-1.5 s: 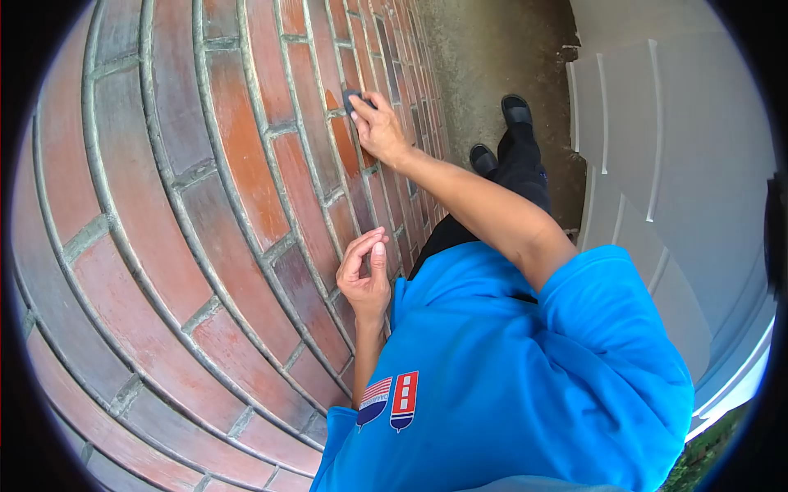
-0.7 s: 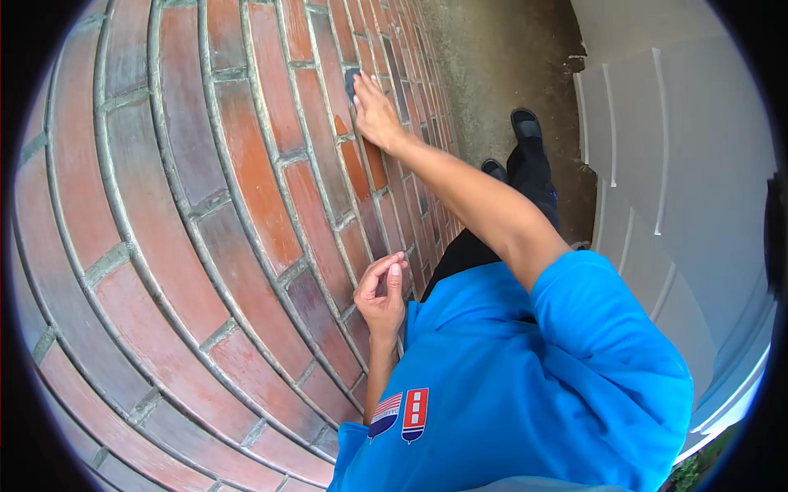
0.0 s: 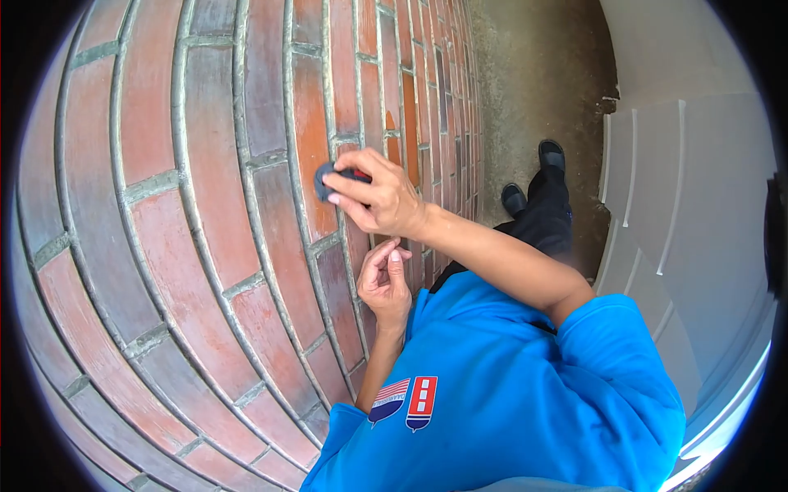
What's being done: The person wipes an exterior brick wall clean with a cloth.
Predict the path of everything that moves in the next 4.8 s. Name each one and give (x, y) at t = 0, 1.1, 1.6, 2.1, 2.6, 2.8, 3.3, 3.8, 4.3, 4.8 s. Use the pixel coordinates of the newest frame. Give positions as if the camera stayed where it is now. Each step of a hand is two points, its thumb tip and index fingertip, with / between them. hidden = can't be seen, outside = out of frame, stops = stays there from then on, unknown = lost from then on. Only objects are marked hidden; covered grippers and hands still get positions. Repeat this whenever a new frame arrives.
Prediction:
dark gray cloth: (327, 181) (332, 205) (374, 176) (470, 123) (518, 81) (526, 71) (529, 68) (522, 108) (535, 188) (528, 231)
left hand: (395, 253)/(394, 242) (387, 256)/(387, 248) (388, 241)/(388, 233) (389, 175)/(382, 162) (365, 133)/(353, 125) (343, 134)/(349, 125) (344, 132)/(351, 123) (445, 178)/(447, 167) (444, 234)/(447, 224) (450, 258)/(452, 248)
right hand: (339, 188)/(336, 168) (341, 220)/(331, 206) (382, 190)/(377, 170) (483, 84)/(451, 99) (528, 57)/(505, 61) (538, 53)/(519, 53) (537, 42)/(517, 45) (526, 80)/(510, 90) (544, 165)/(530, 168) (533, 206)/(525, 205)

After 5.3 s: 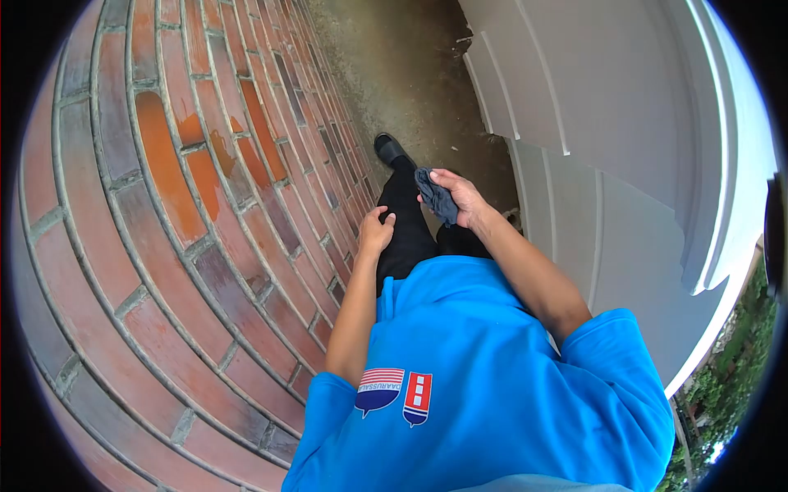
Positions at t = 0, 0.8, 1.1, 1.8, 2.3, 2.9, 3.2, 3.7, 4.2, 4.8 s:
dark gray cloth: (436, 197) (373, 114) (336, 109) (323, 102) (319, 115) (325, 113) (320, 109) (313, 94) (315, 99) (309, 94)
left hand: (392, 215)/(384, 208) (386, 169)/(372, 172) (390, 178)/(377, 181) (384, 178)/(372, 182) (382, 175)/(375, 179) (386, 183)/(378, 185) (387, 190)/(380, 189) (391, 191)/(379, 192) (391, 194)/(380, 192) (398, 207)/(389, 207)
right hand: (432, 172)/(425, 175) (368, 102)/(366, 102) (329, 109)/(331, 106) (321, 101)/(322, 99) (319, 114)/(320, 113) (321, 113)/(321, 110) (315, 109)/(317, 107) (310, 94)/(312, 93) (311, 99)/(314, 97) (304, 94)/(307, 90)

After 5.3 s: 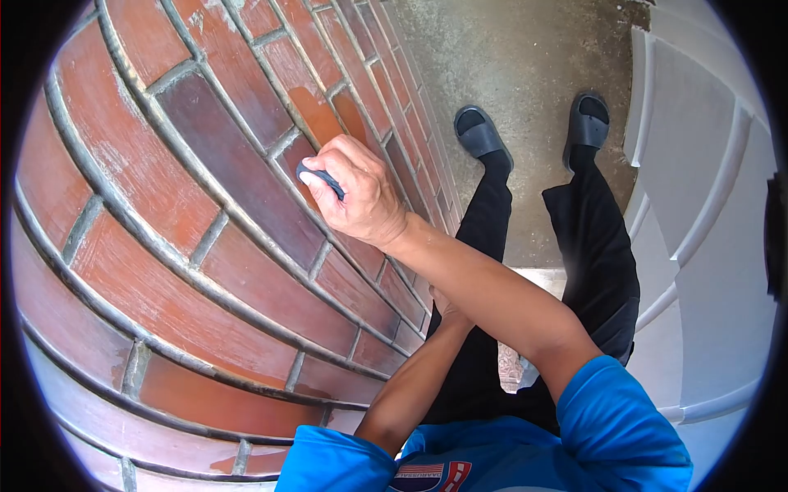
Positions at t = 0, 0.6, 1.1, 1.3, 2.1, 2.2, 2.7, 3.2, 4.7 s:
dark gray cloth: (321, 180) (402, 142) (468, 118) (486, 107) (485, 104) (497, 93) (500, 88) (466, 82) (318, 161)
left hand: (482, 278)/(472, 263) (511, 251)/(506, 215) (561, 217)/(539, 186) (546, 229)/(543, 184) (516, 174)/(517, 143) (523, 183)/(531, 145) (524, 177)/(515, 137) (508, 165)/(520, 153) (485, 289)/(473, 277)
right hand: (311, 177)/(314, 166) (447, 143)/(457, 136) (474, 126)/(479, 122) (490, 114)/(496, 110) (489, 116)/(492, 99) (498, 104)/(503, 87) (503, 98)/(509, 83) (474, 93)/(475, 79) (305, 164)/(307, 148)

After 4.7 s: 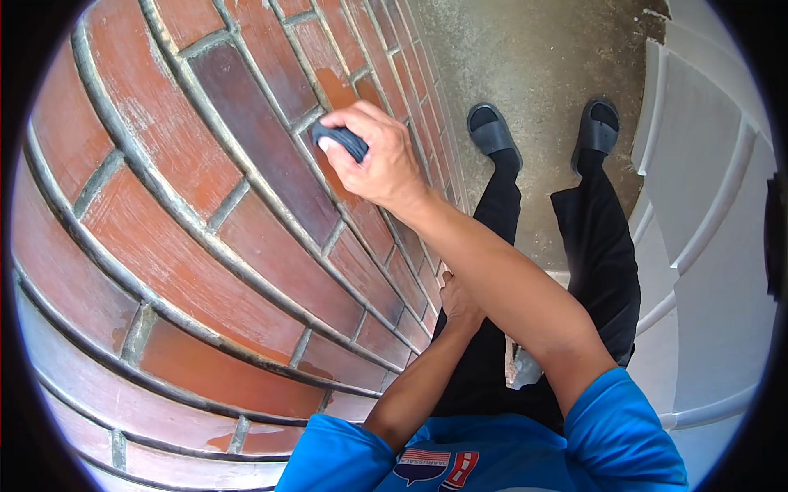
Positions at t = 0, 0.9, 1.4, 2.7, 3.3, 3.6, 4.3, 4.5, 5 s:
dark gray cloth: (341, 139) (344, 135) (357, 139) (384, 101) (382, 83) (382, 79) (386, 69) (413, 137) (333, 68)
left hand: (489, 282)/(477, 269) (492, 281)/(477, 266) (489, 280)/(476, 266) (493, 274)/(471, 257) stops
right hand: (328, 141)/(332, 126) (334, 137)/(336, 130) (347, 139)/(347, 130) (374, 99)/(376, 95) (370, 81)/(377, 80) (368, 78)/(376, 77) (378, 70)/(381, 66) (408, 134)/(409, 130) (321, 72)/(324, 68)

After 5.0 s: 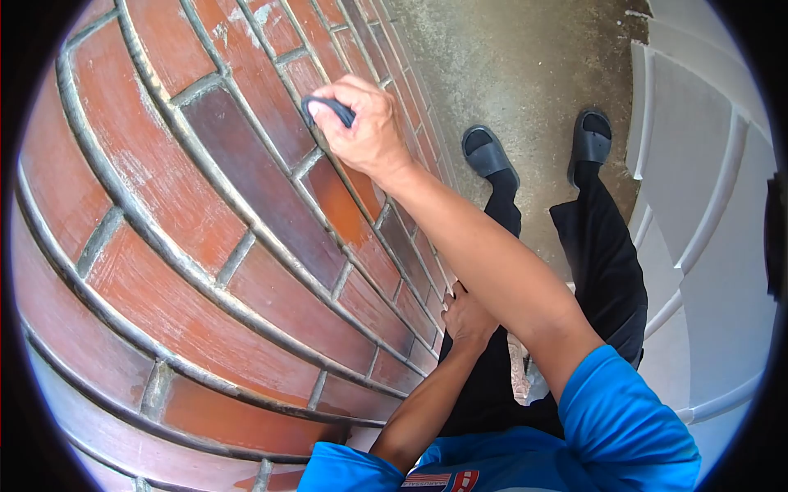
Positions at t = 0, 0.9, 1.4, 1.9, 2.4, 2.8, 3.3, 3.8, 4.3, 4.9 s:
dark gray cloth: (329, 108) (351, 136) (311, 128) (314, 110) (306, 173) (264, 182) (296, 232) (318, 247) (297, 219) (337, 232)
right hand: (317, 113)/(320, 108) (346, 131)/(346, 127) (302, 124)/(306, 120) (310, 111)/(309, 110) (304, 172)/(309, 173) (277, 199)/(273, 195) (315, 236)/(310, 239) (327, 249)/(320, 246) (312, 230)/(306, 227) (329, 234)/(328, 223)

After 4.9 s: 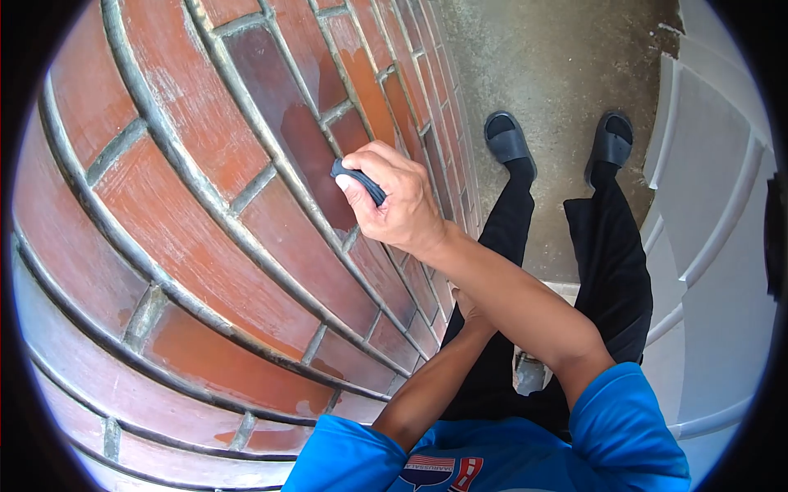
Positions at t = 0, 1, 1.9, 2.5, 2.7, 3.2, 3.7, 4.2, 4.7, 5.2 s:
dark gray cloth: (358, 181) (370, 190) (292, 235) (280, 206) (310, 253) (324, 297) (245, 305) (188, 265) (276, 286) (286, 279)
right hand: (350, 182)/(351, 170) (350, 191)/(359, 183) (307, 248)/(301, 243) (295, 224)/(283, 214) (326, 264)/(316, 260) (337, 303)/(330, 302) (262, 312)/(254, 312) (217, 272)/(201, 272) (267, 293)/(269, 283) (268, 281)/(272, 268)

